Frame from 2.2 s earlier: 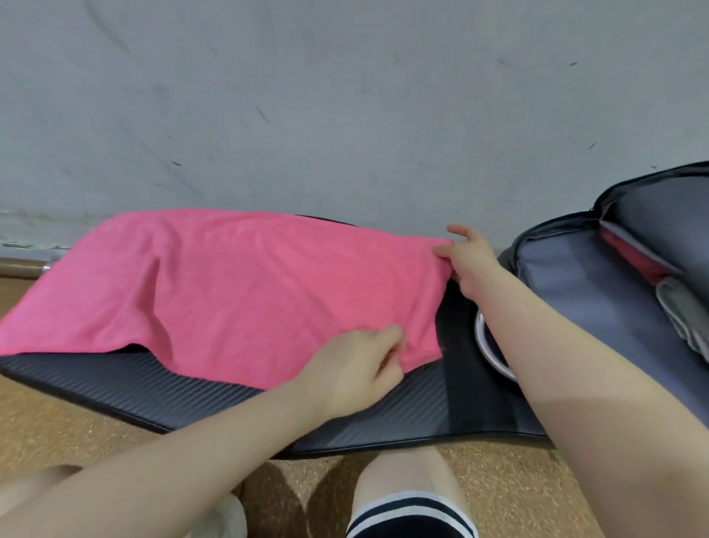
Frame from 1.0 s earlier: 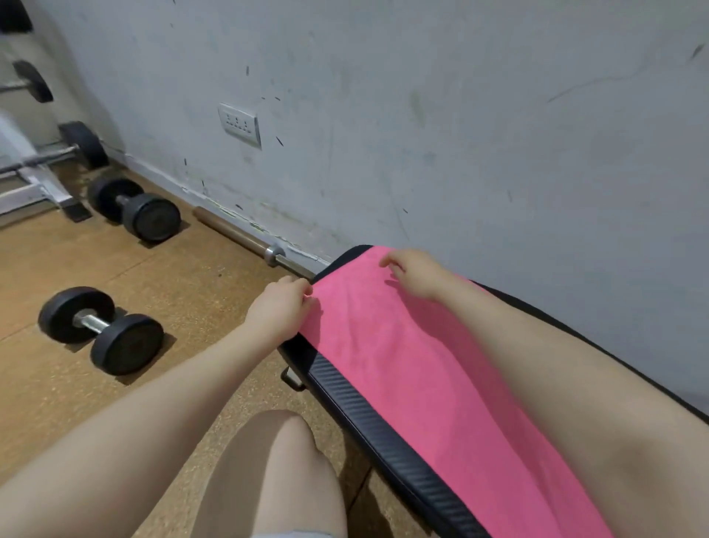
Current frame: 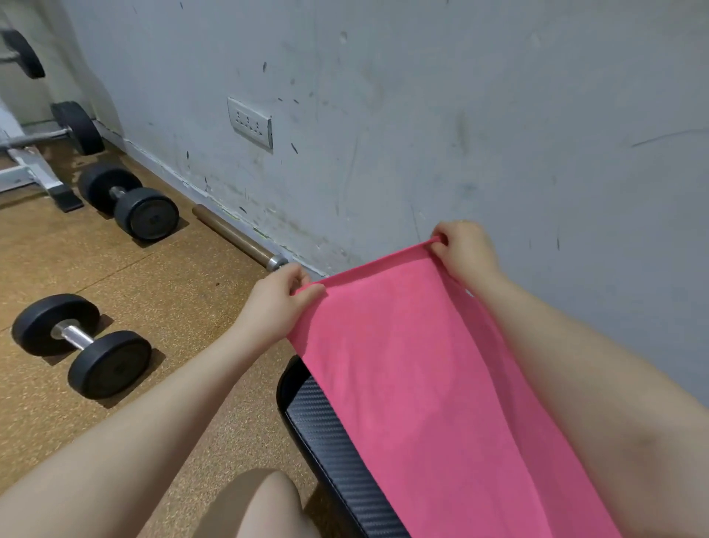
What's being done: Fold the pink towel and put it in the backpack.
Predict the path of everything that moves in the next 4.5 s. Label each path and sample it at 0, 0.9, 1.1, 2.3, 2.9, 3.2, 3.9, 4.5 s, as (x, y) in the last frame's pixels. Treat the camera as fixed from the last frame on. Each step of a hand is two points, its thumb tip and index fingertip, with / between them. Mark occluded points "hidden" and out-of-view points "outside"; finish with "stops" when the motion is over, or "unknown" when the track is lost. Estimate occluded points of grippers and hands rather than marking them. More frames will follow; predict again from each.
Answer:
pink towel: (454, 410) outside outside (543, 527) (573, 508) (573, 508) (589, 528) (600, 527)
left hand: (324, 283)/(308, 292) outside outside (547, 337)/(538, 343) (565, 515)/(529, 406) outside/(585, 480) outside outside/(488, 517)
right hand: (437, 238)/(436, 235) outside outside outside outside/(693, 499) outside/(691, 527) outside outside

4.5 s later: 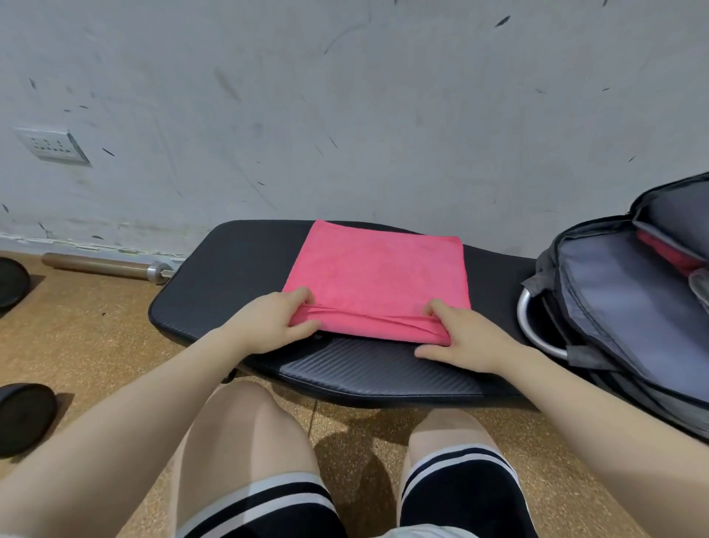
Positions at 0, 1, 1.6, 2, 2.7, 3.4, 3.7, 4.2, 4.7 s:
pink towel: (379, 283) (384, 290) (378, 284) (387, 287) (343, 271) (342, 281) (356, 277) (379, 278) (375, 267)
left hand: (320, 318)/(310, 307) (316, 234)/(308, 249) (367, 286)/(362, 252) (409, 294)/(388, 250) (378, 273)/(380, 251) (306, 271)/(277, 278) (338, 256)/(324, 256) (390, 326)/(395, 298) (364, 300)/(383, 283)
right hand: (416, 343)/(424, 321) (456, 254)/(457, 263) (402, 282)/(414, 256) (460, 290)/(480, 263) (382, 273)/(377, 270) (338, 299)/(362, 253) (353, 272)/(365, 250) (399, 257)/(412, 237) (419, 279)/(387, 273)

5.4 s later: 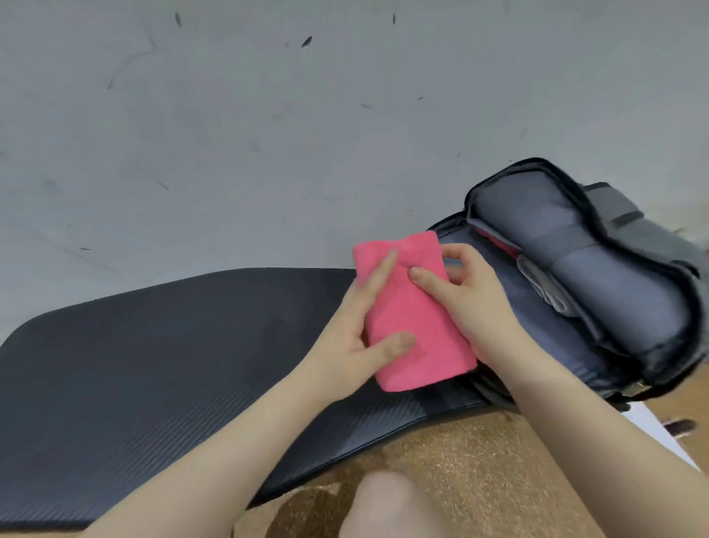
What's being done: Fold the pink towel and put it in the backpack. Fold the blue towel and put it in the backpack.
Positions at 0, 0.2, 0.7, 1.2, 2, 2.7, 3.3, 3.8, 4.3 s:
pink towel: (414, 311) (441, 299) (485, 264) (496, 252) (477, 254) stops
gray backpack: (576, 288) (576, 288) (565, 301) (554, 304) (569, 264) (536, 271) stops
left hand: (418, 332)/(403, 251) (445, 301)/(442, 251) (493, 254)/(468, 224) (526, 277)/(518, 244) (526, 36)/(533, 57) unknown
right hand: (406, 268)/(423, 252) (450, 258)/(452, 259) (555, 246)/(560, 221) (545, 225)/(565, 205) (623, 115)/(651, 131) unknown

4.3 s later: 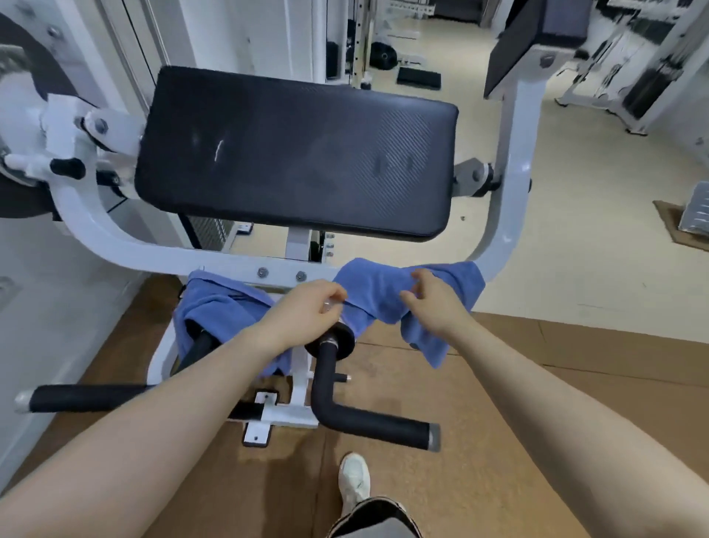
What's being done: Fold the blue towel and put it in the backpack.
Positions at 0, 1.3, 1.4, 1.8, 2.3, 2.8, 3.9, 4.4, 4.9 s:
blue towel: (404, 297) (295, 430) (263, 469) outside hidden hidden hidden hidden hidden
left hand: (337, 299)/(346, 293) (185, 530)/(185, 498) outside outside unknown
right hand: (406, 290)/(409, 277) (210, 431)/(225, 427) (162, 498)/(169, 501) outside unknown

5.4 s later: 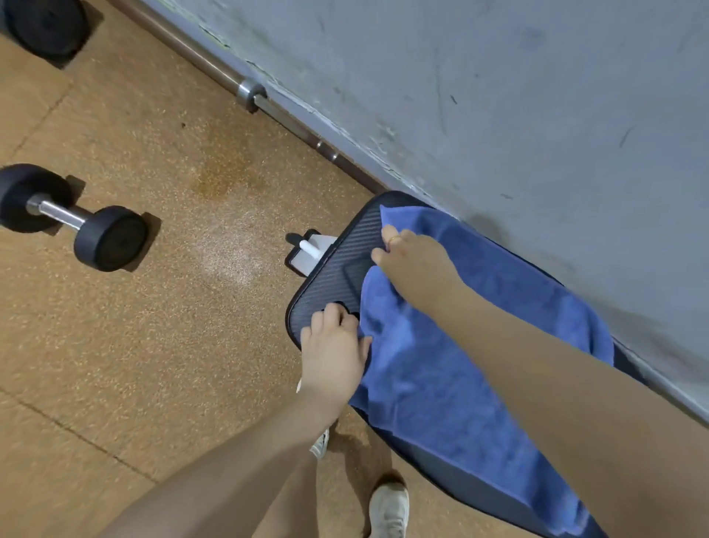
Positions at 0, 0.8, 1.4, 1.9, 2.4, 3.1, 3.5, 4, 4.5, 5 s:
blue towel: (471, 366) (445, 330) (502, 378) (531, 407) (517, 414) (449, 354) (422, 334) (503, 416) (544, 459) (503, 415)
left hand: (365, 325)/(350, 320) (515, 454)/(496, 449) (567, 515)/(550, 490) outside (366, 327)/(363, 316) (316, 264)/(296, 261) (240, 253)/(220, 254) (385, 379)/(376, 388) outside (536, 365)/(535, 351)
right hand: (416, 278)/(394, 262) (603, 396)/(600, 371) (636, 418)/(647, 428) outside (493, 276)/(472, 272) (333, 235)/(337, 234) (406, 137)/(392, 143) (525, 262)/(505, 259) (672, 434)/(660, 447) (648, 430)/(638, 418)

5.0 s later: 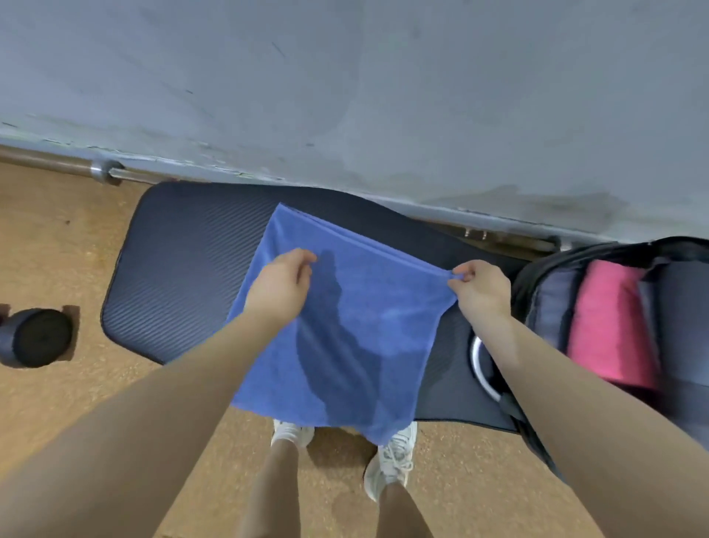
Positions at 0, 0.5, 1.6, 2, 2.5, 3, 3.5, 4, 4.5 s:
blue towel: (343, 327) (332, 323) (333, 293) (328, 298) (302, 316) (302, 316) (295, 340) (292, 328) (312, 293)
left hand: (302, 265)/(312, 256) (287, 211)/(286, 205) (235, 337)/(223, 335) (225, 333)/(218, 341) (172, 360)/(168, 341) (250, 402)/(253, 335) (176, 389)/(201, 373) (186, 286)/(198, 290) (233, 223)/(233, 225)
right hand: (461, 279)/(455, 273) (438, 273)/(441, 267) (410, 375)/(420, 378) (401, 393)/(407, 394) (380, 413)/(420, 391) (356, 417)/(336, 371) (372, 434)/(363, 426) (398, 337)/(395, 339) (416, 265)/(416, 269)

